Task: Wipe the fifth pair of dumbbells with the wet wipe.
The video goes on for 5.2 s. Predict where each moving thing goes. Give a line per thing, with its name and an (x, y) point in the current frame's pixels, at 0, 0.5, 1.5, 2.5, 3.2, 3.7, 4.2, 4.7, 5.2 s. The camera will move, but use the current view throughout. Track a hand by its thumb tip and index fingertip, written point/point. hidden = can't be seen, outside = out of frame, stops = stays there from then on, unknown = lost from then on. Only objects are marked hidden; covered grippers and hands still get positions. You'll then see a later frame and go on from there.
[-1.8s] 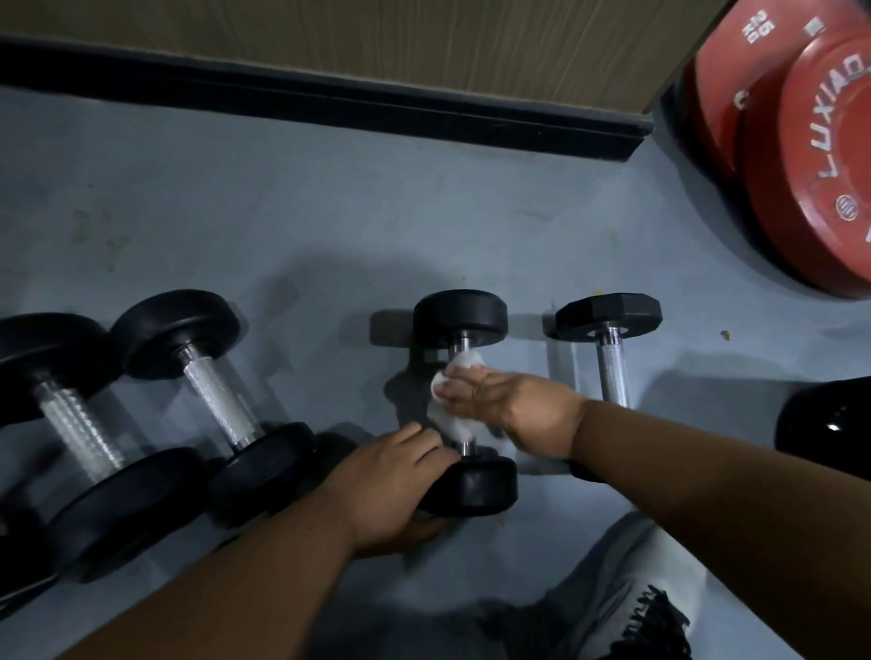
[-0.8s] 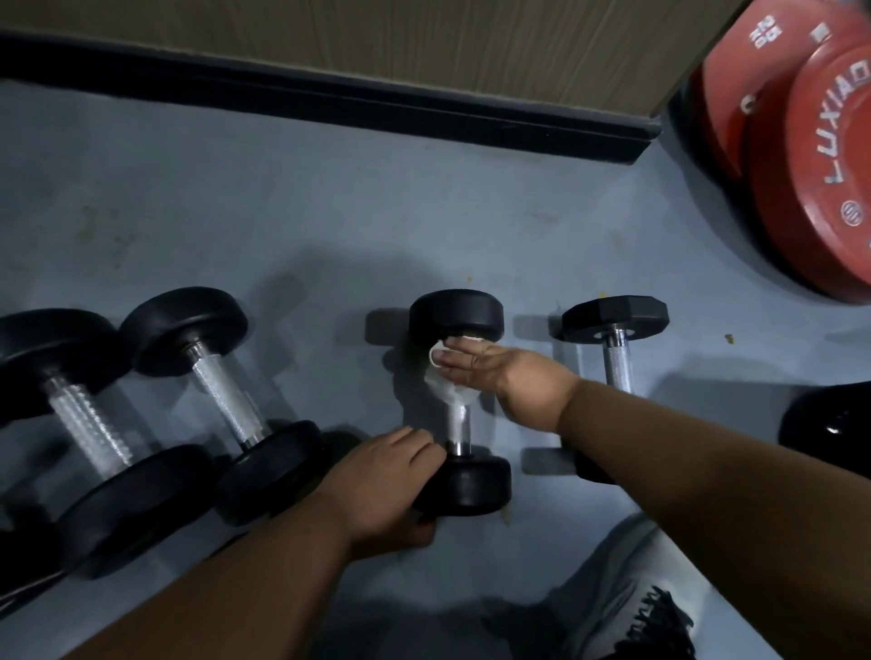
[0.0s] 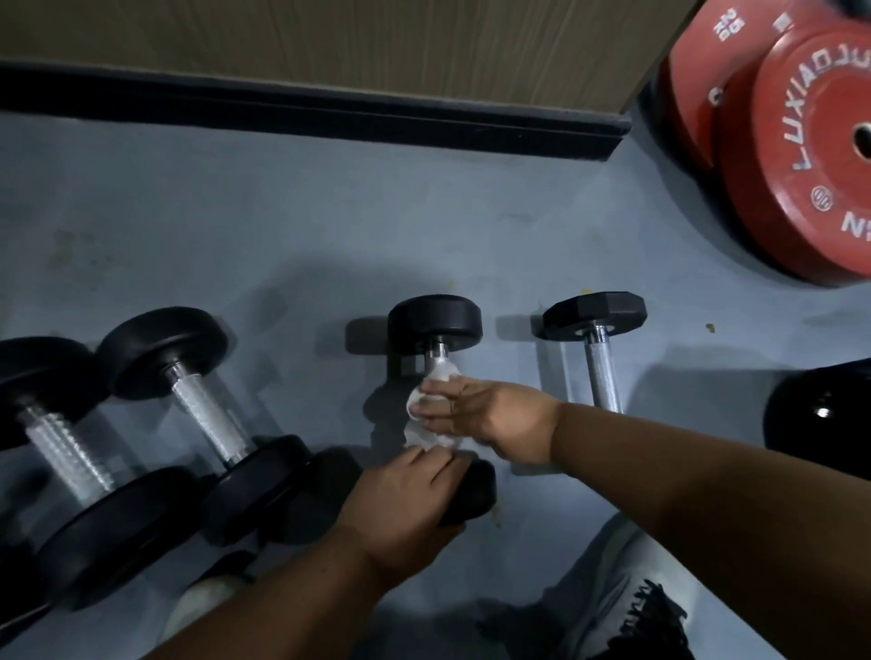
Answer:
white wet wipe: (431, 406) (426, 400) (418, 380) (416, 392) (414, 384) (403, 383) (406, 391) (400, 406) (402, 392)
small round-headed black dumbbell: (440, 406) (434, 405) (431, 405) (425, 405) (423, 406) (414, 405) (412, 405) stops
left hand: (461, 536)/(467, 463) (450, 533)/(457, 459) (443, 536)/(450, 463) (443, 523)/(461, 468) (462, 520)/(470, 456) (453, 525)/(456, 464) (446, 528)/(453, 458) (436, 529)/(419, 466) (442, 527)/(423, 468)
right hand: (470, 419)/(421, 411) (466, 409)/(416, 399) (463, 387)/(415, 377) (436, 428)/(409, 414) (462, 390)/(408, 374) (452, 390)/(400, 376) (426, 428)/(391, 406) (423, 443)/(393, 440) (446, 408)/(391, 395)

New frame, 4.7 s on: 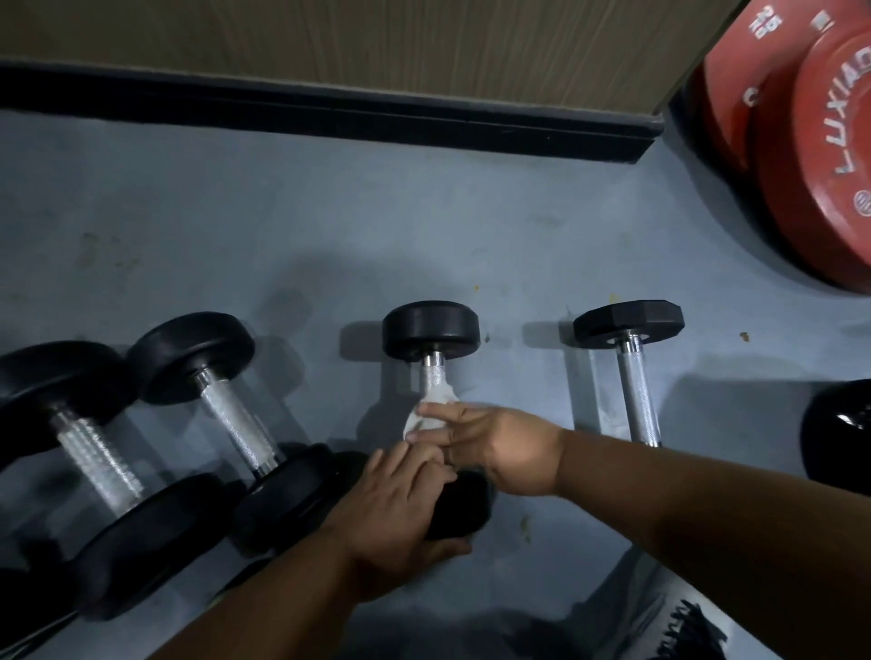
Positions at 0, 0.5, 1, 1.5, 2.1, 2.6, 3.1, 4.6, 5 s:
white wet wipe: (429, 415) (430, 401) (425, 387) (429, 392) (434, 414) (416, 405) (406, 388) (388, 400) (381, 400)
small round-headed black dumbbell: (434, 415) (437, 413) (437, 415) (437, 416) (437, 416) (420, 416) (414, 417) (394, 415) (388, 417)
left hand: (470, 545)/(449, 477) (476, 542)/(454, 480) (473, 540)/(451, 481) (476, 538)/(457, 481) (480, 545)/(458, 489) (458, 528)/(445, 487) (447, 539)/(443, 475) (441, 534)/(435, 481) (422, 533)/(425, 470)
right hand: (452, 453)/(423, 450) (474, 417)/(420, 403) (472, 398)/(417, 380) (468, 412)/(421, 398) (463, 455)/(431, 449) (467, 411)/(403, 400) (462, 407)/(396, 379) (415, 440)/(380, 423) (406, 437)/(369, 416)

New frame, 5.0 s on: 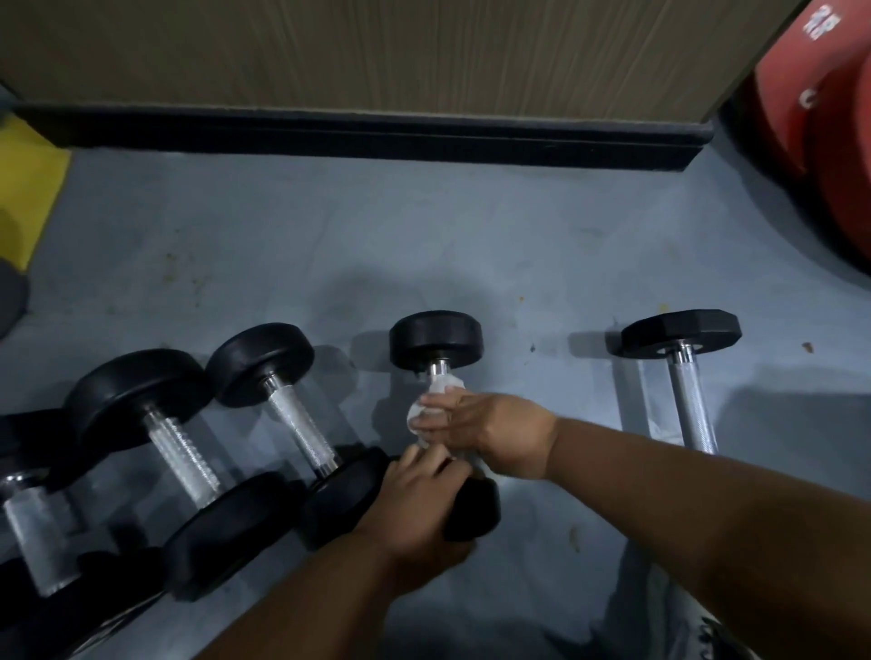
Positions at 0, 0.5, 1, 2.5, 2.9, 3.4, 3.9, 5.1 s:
white wet wipe: (433, 407) (433, 403) (433, 401) (464, 400) (465, 431) (456, 412) (454, 398) (459, 385)
left hand: (476, 537)/(477, 476) (472, 544)/(476, 484) (475, 548)/(474, 483) (459, 405)/(453, 403) (461, 437)/(450, 425) (443, 413)/(454, 401) (444, 421)/(453, 413) (445, 406)/(460, 407)
right hand: (456, 443)/(422, 422) (462, 429)/(421, 403) (461, 429)/(419, 392) (419, 497)/(471, 473) (418, 530)/(454, 494) (431, 538)/(462, 489) (428, 539)/(440, 489) (458, 533)/(451, 467)

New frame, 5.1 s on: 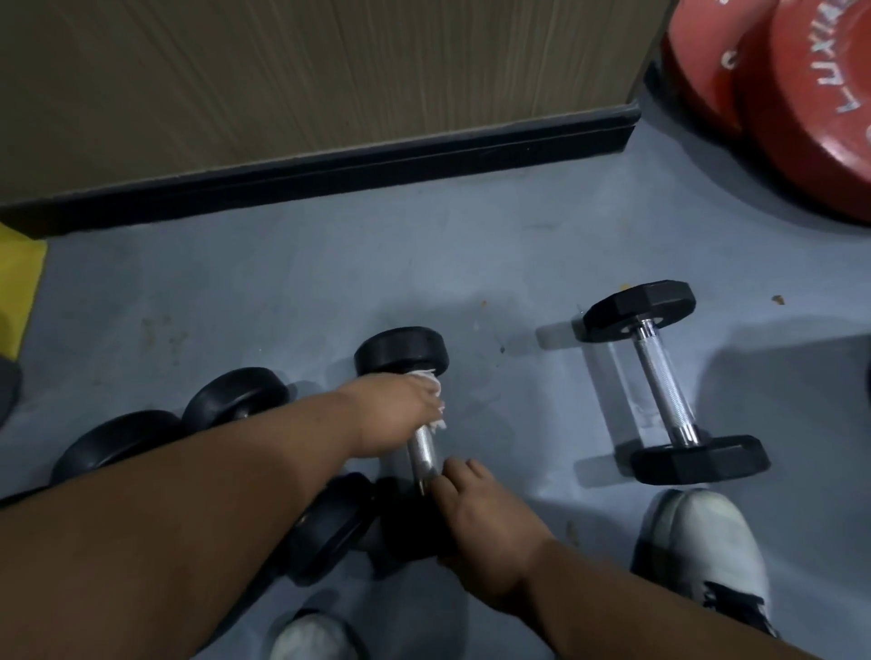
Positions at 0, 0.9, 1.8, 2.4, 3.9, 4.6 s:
white wet wipe: (430, 399) (391, 424) (406, 411) (414, 427) (444, 414) (425, 445)
small round-headed black dumbbell: (419, 438) (385, 461) (407, 455) (409, 454) (434, 455) (414, 457)
left hand: (419, 422)/(435, 420) (418, 463)/(418, 460) (426, 445)/(435, 420) (414, 454)/(444, 435) (449, 430)/(469, 405) (429, 488)/(448, 480)
right hand: (442, 547)/(428, 482) (429, 579)/(417, 501) (423, 591)/(421, 509) (461, 556)/(444, 501) (454, 579)/(450, 498) (438, 580)/(434, 508)

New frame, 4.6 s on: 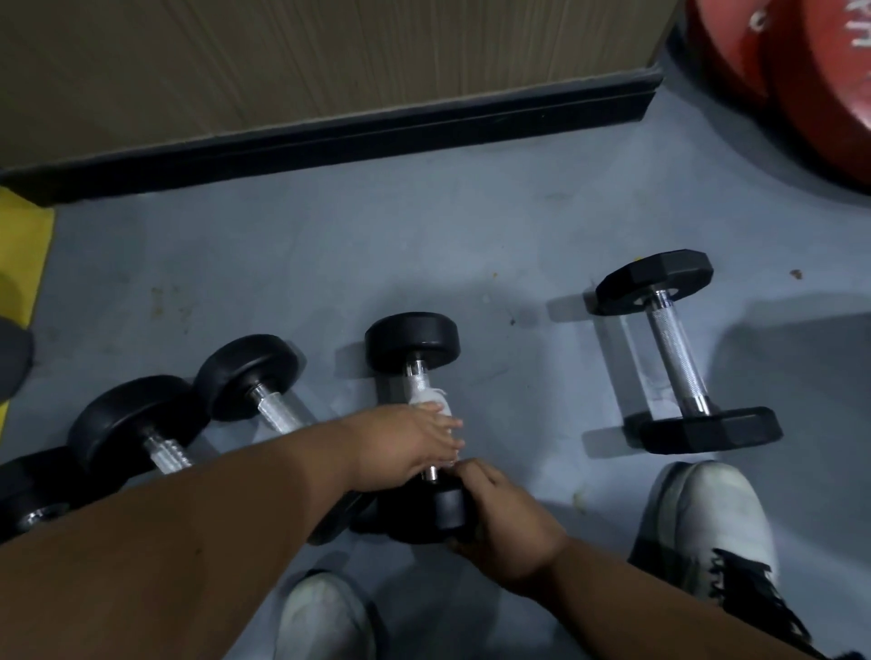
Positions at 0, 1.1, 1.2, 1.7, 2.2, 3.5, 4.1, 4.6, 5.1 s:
white wet wipe: (434, 412) (435, 390) (452, 388) (449, 398) (434, 396) (407, 392) (394, 403) (450, 437) (430, 412)
small round-headed black dumbbell: (423, 423) (433, 421) (444, 419) (442, 420) (427, 421) (410, 429) (393, 434) (436, 438) (426, 435)
left hand: (438, 454)/(456, 447) (458, 420)/(473, 409) (464, 419)/(482, 404) (464, 434)/(476, 424) (445, 450)/(465, 435) (432, 432)/(443, 426) (418, 453)/(436, 439) (455, 469)/(465, 435) (445, 462)/(461, 449)
right hand: (446, 540)/(442, 472) (474, 518)/(469, 472) (473, 525)/(473, 484) (468, 531)/(458, 473) (451, 536)/(440, 477) (455, 519)/(447, 460) (433, 543)/(425, 472) (467, 552)/(462, 490) (433, 560)/(443, 497)

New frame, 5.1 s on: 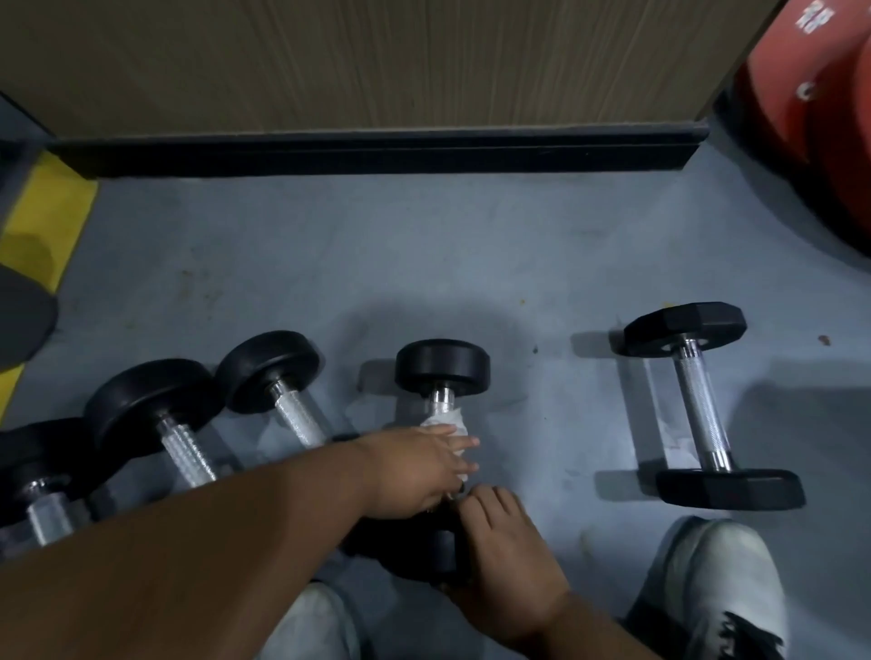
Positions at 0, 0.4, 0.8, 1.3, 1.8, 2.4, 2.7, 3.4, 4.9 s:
white wet wipe: (446, 431) (452, 416) (449, 414) (443, 429) (436, 407) (432, 439) (435, 426) (420, 411) (421, 436)
small round-headed black dumbbell: (441, 455) (440, 448) (438, 448) (429, 446) (425, 447) (418, 449) (424, 448) (409, 449) (409, 450)
left hand: (457, 484)/(473, 473) (464, 454)/(477, 433) (460, 453)/(476, 437) (442, 476)/(473, 463) (458, 437)/(469, 423) (444, 492)/(464, 477) (442, 462)/(463, 445) (435, 444)/(447, 431) (434, 482)/(449, 475)
right hand: (435, 585)/(451, 520) (439, 569)/(455, 513) (444, 569)/(439, 503) (453, 564)/(435, 490) (447, 548)/(447, 493) (433, 554)/(439, 495) (439, 560)/(443, 509) (431, 553)/(427, 497) (427, 559)/(432, 488)

